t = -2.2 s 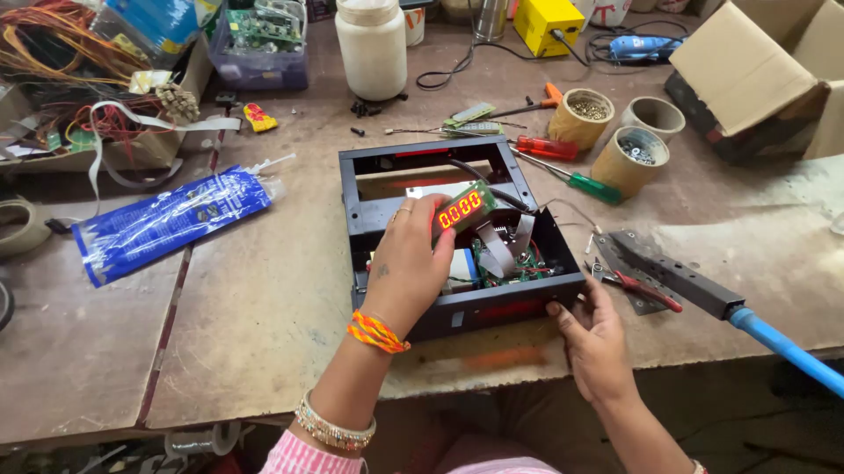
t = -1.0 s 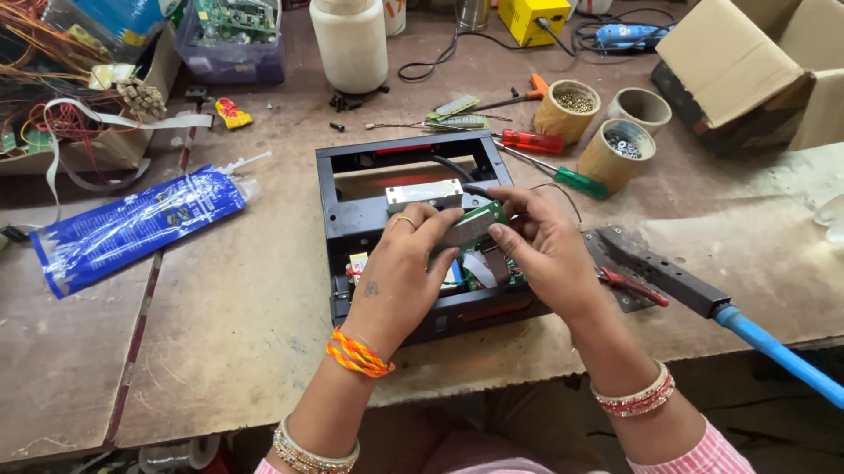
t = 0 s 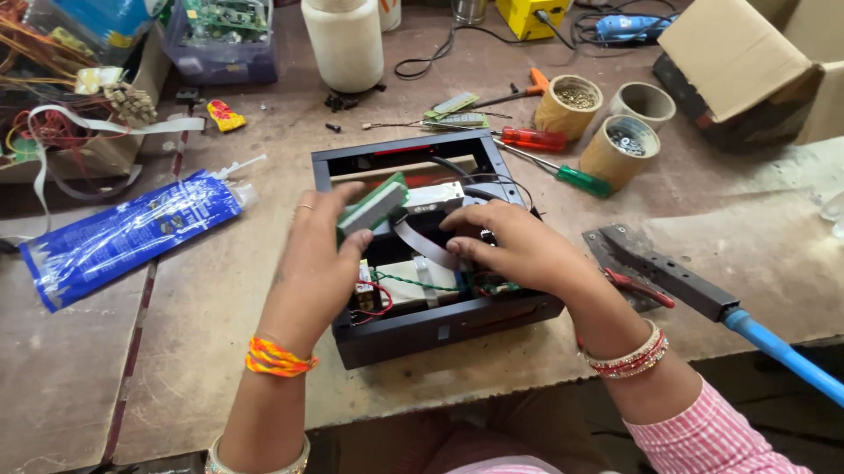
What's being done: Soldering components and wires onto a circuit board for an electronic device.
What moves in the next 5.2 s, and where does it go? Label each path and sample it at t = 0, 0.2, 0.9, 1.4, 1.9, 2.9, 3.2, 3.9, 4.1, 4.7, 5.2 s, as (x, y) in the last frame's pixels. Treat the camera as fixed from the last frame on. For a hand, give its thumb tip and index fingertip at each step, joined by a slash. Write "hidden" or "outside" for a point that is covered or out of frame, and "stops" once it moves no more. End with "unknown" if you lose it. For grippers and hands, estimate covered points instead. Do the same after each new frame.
dark green display board with wire lead: (373, 207) (394, 212) (422, 220) (439, 217) (436, 213) (467, 239) (425, 220) (443, 231) (395, 224) (369, 211) (388, 236)
left hand: (365, 234)/(359, 188) (381, 240)/(388, 197) (431, 227)/(427, 202) (438, 233)/(424, 200) (430, 228)/(420, 195) (455, 247)/(468, 234) (445, 259)/(474, 251) (447, 262)/(472, 258) (386, 240)/(398, 212) (372, 218)/(369, 178) (399, 227)/(383, 183)
right hand: (456, 249)/(446, 227) (443, 232)/(434, 207) (444, 237)/(442, 238) (453, 239)/(459, 245) (443, 237)/(436, 244) (510, 209)/(505, 204) (527, 214)/(527, 205) (652, 95)/(641, 94) (655, 121)/(650, 116) (576, 209)/(571, 204) (556, 225)/(543, 216)

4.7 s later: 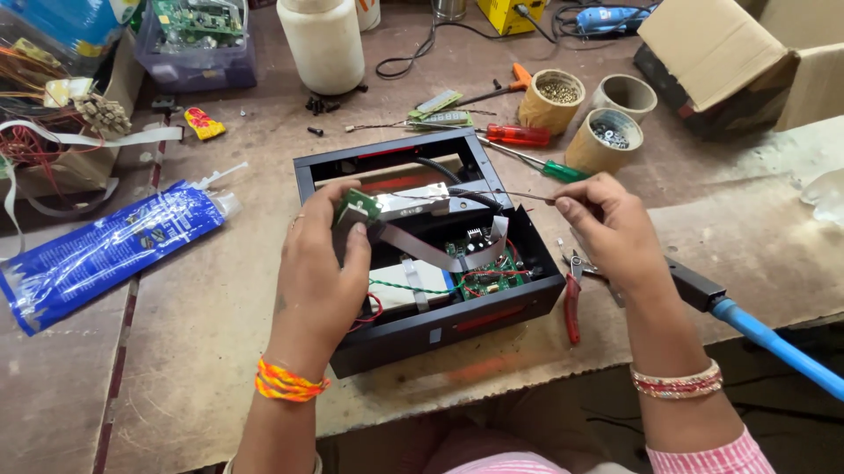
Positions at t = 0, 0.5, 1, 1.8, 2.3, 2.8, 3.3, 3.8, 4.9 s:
dark green display board with wire lead: (353, 219) (373, 244) (447, 232) (451, 228) (453, 230) (405, 220) (383, 200) (397, 231) (291, 237)
left hand: (357, 226)/(352, 185) (385, 233)/(366, 188) (456, 246)/(448, 182) (460, 223)/(443, 210) (469, 216)/(456, 239) (416, 192)/(416, 220) (390, 207)/(373, 173) (411, 237)/(377, 207) (298, 227)/(283, 204)
right hand: (562, 204)/(557, 200) (544, 222)/(530, 213) (538, 180)/(557, 147) (467, 246)/(466, 247) (471, 240)/(460, 244) (514, 221)/(512, 239) (471, 245)/(473, 205) (477, 248)/(469, 221) (451, 117)/(448, 103)

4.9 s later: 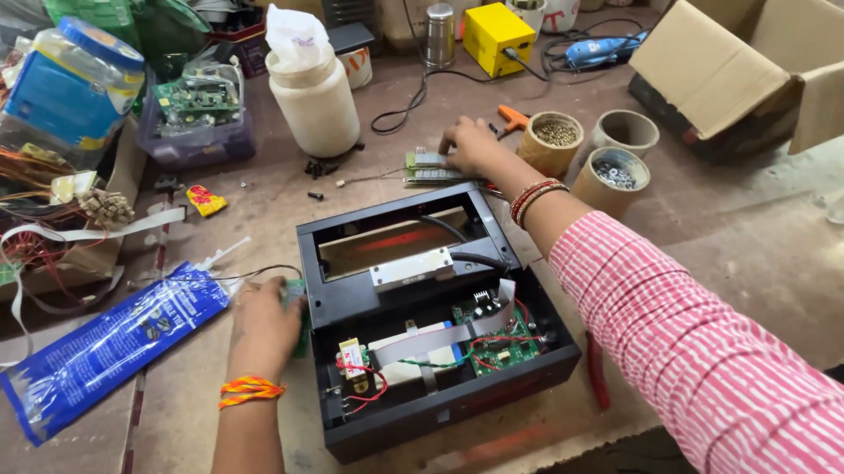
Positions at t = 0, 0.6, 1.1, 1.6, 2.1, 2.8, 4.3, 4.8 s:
dark green display board with wire lead: (295, 313) (268, 335) stops
light green display board: (429, 159) (429, 282) (483, 384) (406, 350) (389, 386) (533, 417) (530, 368) (535, 375)
black metal enclosure with electronics: (425, 313) (425, 313) (425, 313) (402, 279) (373, 314) (381, 307) stops
left hand: (301, 300)/(284, 277) (424, 279)/(407, 245) (490, 381)/(472, 349) (394, 324)/(396, 308) (387, 377)/(369, 358) (500, 399)/(484, 375) (508, 363)/(491, 348) (513, 382)/(495, 362)
right hand: (445, 163)/(441, 149) (462, 169)/(456, 160) (474, 154)/(484, 153) (498, 252)/(505, 246) (441, 283)/(447, 274) (497, 224)/(504, 216) (513, 269)/(506, 255) (502, 234)/(484, 213)

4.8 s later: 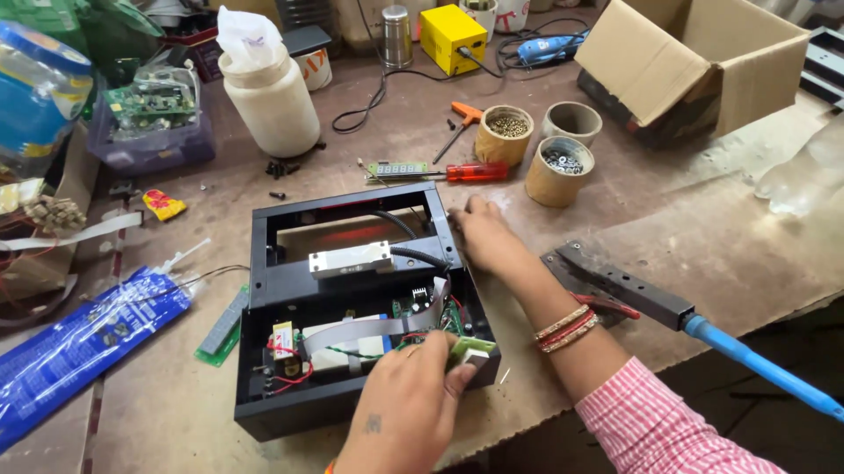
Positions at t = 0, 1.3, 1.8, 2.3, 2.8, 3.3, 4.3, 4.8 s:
light green display board: (471, 354) (461, 357) (479, 331) (472, 331) (469, 337) (470, 337) (470, 315) (475, 322)
red-handled screwdriver: (467, 172) (461, 178) (461, 176) (432, 212) stops
cardboard cup of silver washers: (558, 170) (558, 170) (558, 170) (527, 162) (466, 189) stops
cardboard cup of brass screws: (502, 136) (502, 136) (502, 136) (502, 136) (490, 126) (451, 151) stops
left hand: (467, 369)/(451, 351) (465, 367)/(435, 354) (477, 351)/(464, 322) (475, 346)/(459, 320) (470, 353)/(452, 327) (470, 352)/(451, 327) (471, 329)/(456, 310) (476, 334)/(462, 314)
right hand: (473, 232)/(456, 213) (460, 195)/(467, 176) (469, 191)/(473, 163) (520, 184)/(511, 156) (507, 134)/(509, 111) (495, 142)/(480, 119) (525, 252)/(517, 245) (514, 262)/(504, 246)

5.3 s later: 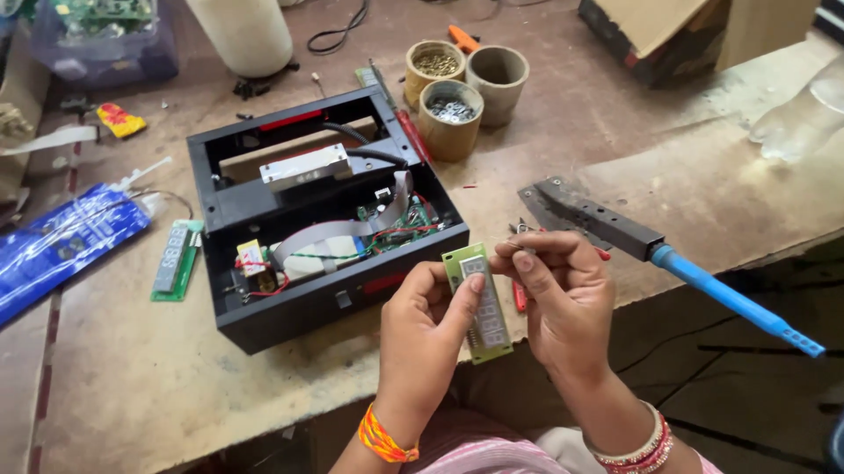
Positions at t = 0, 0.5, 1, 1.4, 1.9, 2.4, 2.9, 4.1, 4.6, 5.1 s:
light green display board: (477, 303) (465, 274) (472, 291) (487, 345) (466, 316) (468, 318) (468, 321) (456, 317) stops
small metal pin connector: (512, 245) (512, 252) (521, 244) (500, 289) (470, 298) (471, 304) (477, 303) (466, 297) stops
left hand: (477, 281)/(474, 283) (465, 271)/(453, 254) (476, 299)/(435, 276) (498, 359)/(494, 336) (479, 331)/(455, 279) (482, 338)/(458, 286) (481, 341)/(457, 287) (468, 336)/(445, 284) stops
right hand: (527, 256)/(525, 242) (520, 268)/(529, 254) (529, 266)/(536, 253) (505, 272)/(512, 260) (477, 314)/(493, 303) (479, 323)/(491, 314) (482, 324)/(495, 315) (480, 315)/(489, 306) (480, 314)/(490, 307) (486, 312)/(498, 299)

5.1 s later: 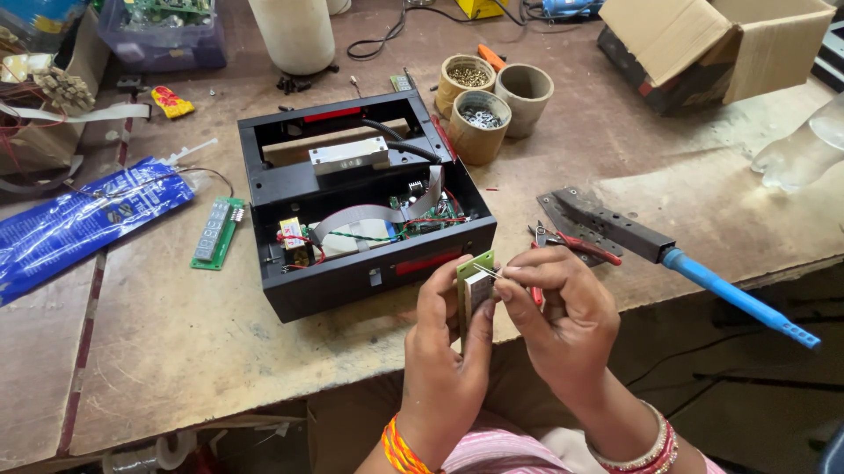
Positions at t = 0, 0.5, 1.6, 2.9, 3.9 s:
left hand: (490, 309)/(463, 259) (498, 312)/(465, 268) (500, 313)/(468, 270) (490, 309)/(463, 269) (489, 314)/(483, 276)

